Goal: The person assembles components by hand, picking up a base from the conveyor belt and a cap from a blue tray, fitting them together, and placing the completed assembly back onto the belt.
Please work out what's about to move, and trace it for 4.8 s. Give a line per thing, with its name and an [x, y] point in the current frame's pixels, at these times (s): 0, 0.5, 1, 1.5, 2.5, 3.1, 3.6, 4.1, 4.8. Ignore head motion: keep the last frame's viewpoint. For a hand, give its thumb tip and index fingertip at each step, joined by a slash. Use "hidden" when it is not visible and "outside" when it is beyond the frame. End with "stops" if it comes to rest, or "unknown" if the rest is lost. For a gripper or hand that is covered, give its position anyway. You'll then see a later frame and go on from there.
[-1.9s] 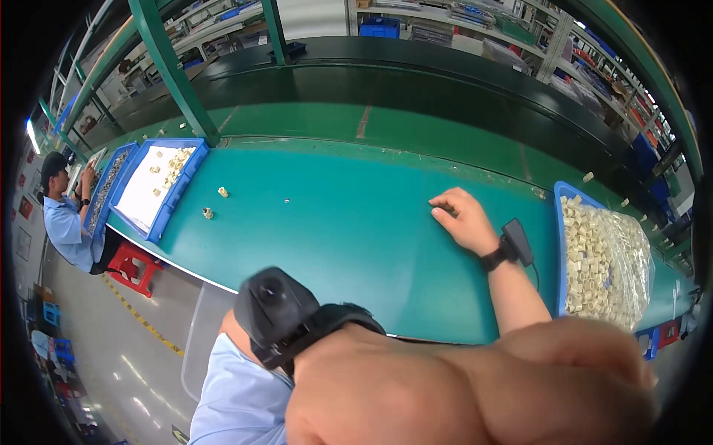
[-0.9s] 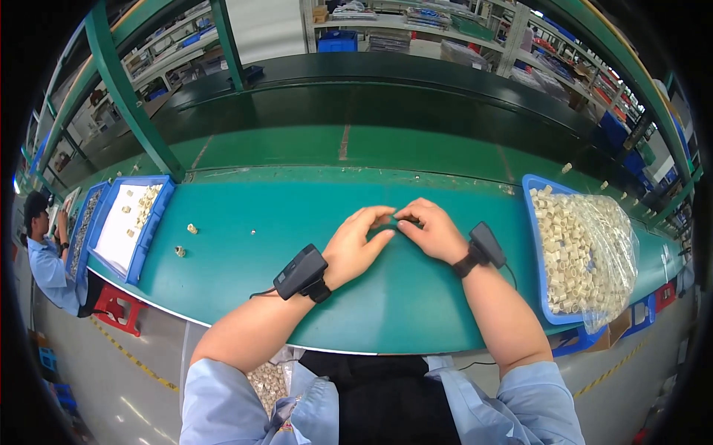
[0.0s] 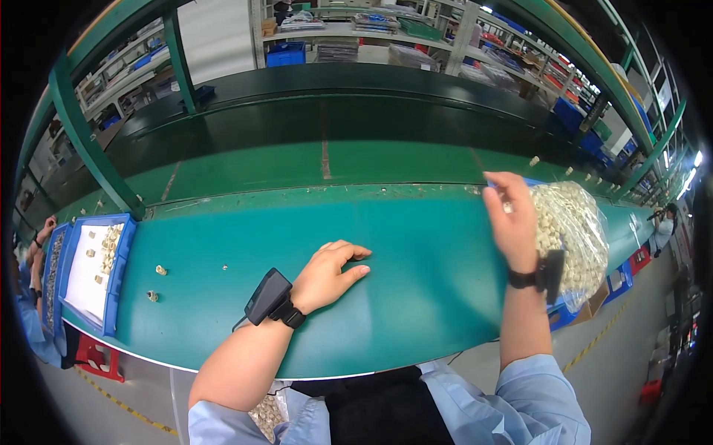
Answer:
right hand: [490, 196]/[490, 182] [538, 256]/[546, 246] [547, 233]/[546, 231] [551, 228]/[547, 217] [375, 219]/[370, 217] [369, 232]/[364, 225] stops

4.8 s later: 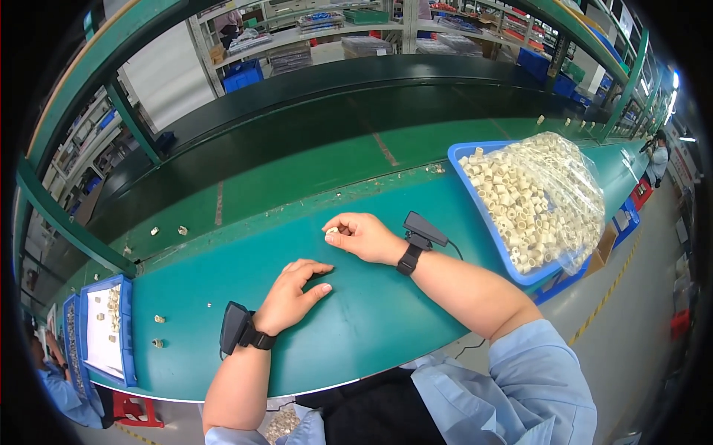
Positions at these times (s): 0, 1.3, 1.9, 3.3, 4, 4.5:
cream plastic cap: [332, 231] [336, 228] [337, 228] [334, 234] [336, 258] [331, 255]
cream base with metal contacts: [183, 230] [183, 230] [183, 230] [302, 264] [310, 273] [308, 269]
left hand: [327, 289]/[328, 269] [332, 278]/[333, 260] [312, 252]/[311, 240] [322, 260]/[316, 242] [329, 271]/[326, 259] [323, 266]/[319, 262]
right hand: [328, 237]/[323, 232] [336, 232]/[330, 226] [336, 235]/[330, 230] [342, 238]/[332, 223] [334, 250]/[333, 247] [333, 256]/[323, 247]

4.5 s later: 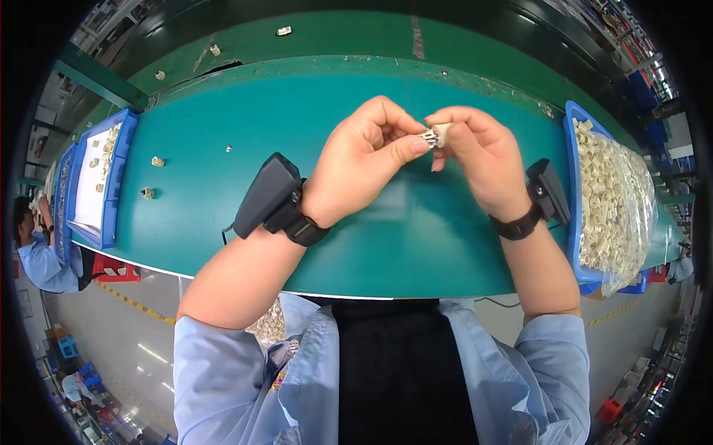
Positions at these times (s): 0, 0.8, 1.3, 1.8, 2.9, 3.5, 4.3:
cream plastic cap: [442, 135] outside [533, 42] stops
cream base with metal contacts: [429, 138] outside [527, 48] stops
cream plastic cap: hidden hidden hidden hidden [444, 108] [451, 117] [451, 133]
cream base with metal contacts: [283, 31] [283, 31] [283, 31] hidden [403, 112] [407, 134] [413, 133]
left hand: [422, 143]/[416, 136] [383, 98]/[379, 94] [393, 109]/[392, 104] [359, 37]/[349, 29] [382, 95]/[406, 107] [396, 121]/[409, 129] [410, 144]/[407, 123]
right hand: [443, 137]/[429, 120] [426, 27]/[438, 29] [486, 24]/[501, 31] [585, 176]/[589, 168] [459, 114]/[439, 88] [462, 114]/[446, 103] [453, 139]/[442, 122]

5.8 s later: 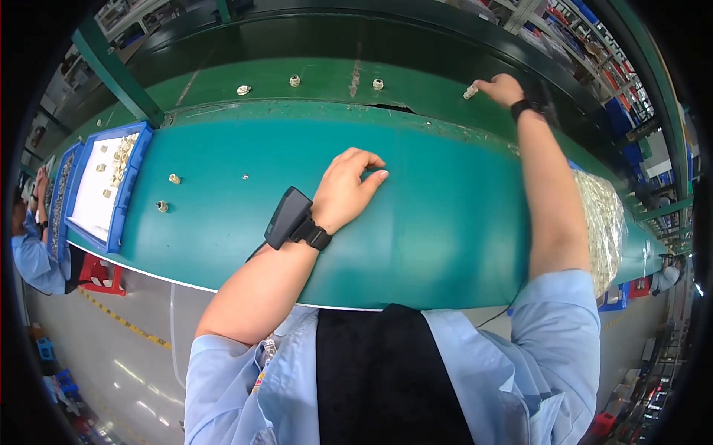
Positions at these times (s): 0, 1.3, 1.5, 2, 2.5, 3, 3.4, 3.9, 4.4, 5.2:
cream plastic cap: [475, 88] [505, 114] stops
cream base with metal contacts: [468, 95] [500, 118] stops
cream plastic cap: hidden [479, 180] [438, 188] [421, 181] [422, 188] [416, 199] [422, 192] [472, 141] [507, 104] [507, 104]
cream base with metal contacts: [378, 83] [420, 183] [407, 186] [395, 182] [401, 187] [399, 197] [403, 193] [467, 139] [503, 110] [503, 110]
cream base with metal contacts: [294, 80] [294, 80] [294, 80] [294, 80] [294, 80] [294, 80] [294, 80] [294, 80] [294, 80] [441, 116]
left hand: [383, 176]/[379, 167] [417, 179]/[422, 164] [400, 181]/[404, 173] [391, 180]/[396, 177] [399, 194]/[399, 175] [402, 213]/[398, 185] [403, 208]/[395, 177] [395, 199]/[391, 184] [392, 192]/[388, 183] [444, 126]/[439, 114]
right hand: [476, 86]/[490, 92] [475, 191]/[471, 174] [433, 196]/[434, 183] [427, 191]/[424, 167] [421, 201]/[423, 179] [419, 214]/[417, 187] [417, 202]/[411, 184] [466, 91]/[476, 89] [539, 145]/[542, 138] [544, 220]/[547, 206]

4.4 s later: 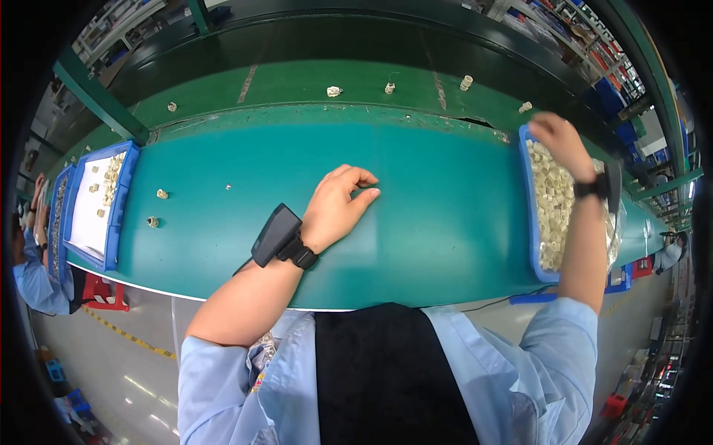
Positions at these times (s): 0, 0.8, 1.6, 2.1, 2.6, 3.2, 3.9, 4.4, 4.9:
cream plastic cap: hidden [552, 210] [391, 186] [396, 184] [392, 198] [394, 189] [479, 84] [506, 112] [506, 112]
cream base with metal contacts: [390, 88] [433, 112] [377, 194] [375, 189] [378, 201] [380, 197] [455, 147] [501, 118] [501, 118]
cream base with metal contacts: [333, 91] [333, 91] [333, 91] [333, 91] [333, 91] [333, 91] [333, 91] [451, 106] [401, 181]
left hand: [377, 191]/[373, 181] [428, 119]/[423, 107] [395, 199]/[393, 179] [390, 202]/[384, 185] [393, 208]/[384, 200] [403, 217]/[390, 180] [391, 200]/[387, 179] [390, 193]/[386, 181] [395, 187]/[407, 170]
right hand: [529, 132]/[532, 124] [539, 209]/[542, 195] [430, 164]/[418, 157] [417, 177]/[413, 175] [401, 189]/[410, 195] [402, 198]/[396, 185] [475, 86]/[486, 90] [441, 108]/[447, 99] [395, 205]/[396, 176]

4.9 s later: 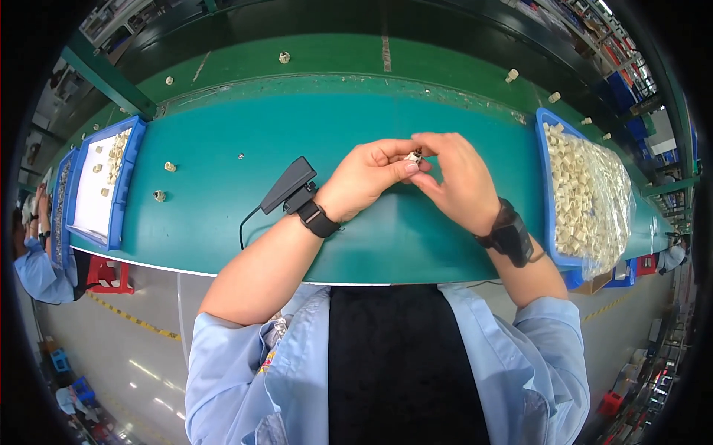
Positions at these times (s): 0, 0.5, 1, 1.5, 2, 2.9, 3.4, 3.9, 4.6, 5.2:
cream plastic cap: hidden hidden hidden [464, 151] [418, 145] [419, 156] [419, 164] [417, 170] [461, 57] hidden
cream base with metal contacts: [413, 158] [418, 153] [412, 146] [415, 148] [399, 138] [396, 150] [397, 159] [398, 165] [413, 44] hidden
left hand: [414, 158]/[426, 143] [406, 153]/[418, 148] [395, 143]/[409, 144] [399, 142]/[413, 145] [392, 136]/[405, 139] [394, 136]/[391, 150] [400, 143]/[390, 158] [403, 150]/[392, 160] [394, 140]/[394, 137] [401, 145]/[400, 146]
right hand: [414, 177]/[416, 147] [566, 193]/[572, 185] [584, 188]/[589, 171] [478, 151]/[478, 110] [419, 156]/[416, 128] [422, 169]/[422, 150] [420, 172]/[419, 157] [415, 181]/[417, 160] [448, 69]/[453, 64] [429, 55]/[444, 44]

